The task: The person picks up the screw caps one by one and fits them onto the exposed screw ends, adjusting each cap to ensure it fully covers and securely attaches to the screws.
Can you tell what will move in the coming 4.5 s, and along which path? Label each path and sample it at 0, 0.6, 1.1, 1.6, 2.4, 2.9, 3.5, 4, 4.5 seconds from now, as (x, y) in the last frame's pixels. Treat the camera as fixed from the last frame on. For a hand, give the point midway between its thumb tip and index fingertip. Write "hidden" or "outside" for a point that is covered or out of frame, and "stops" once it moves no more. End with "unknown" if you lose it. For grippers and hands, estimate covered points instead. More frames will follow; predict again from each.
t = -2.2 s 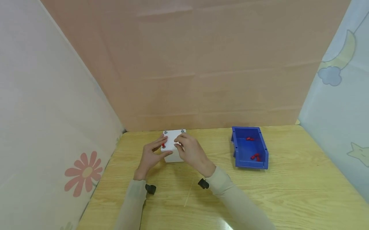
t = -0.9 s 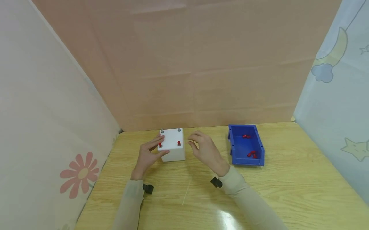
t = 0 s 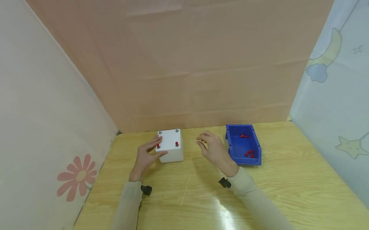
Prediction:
right hand: (199, 143) (207, 143) (216, 142) (222, 142) (231, 142) (234, 143) (239, 144) (241, 146) (242, 150)

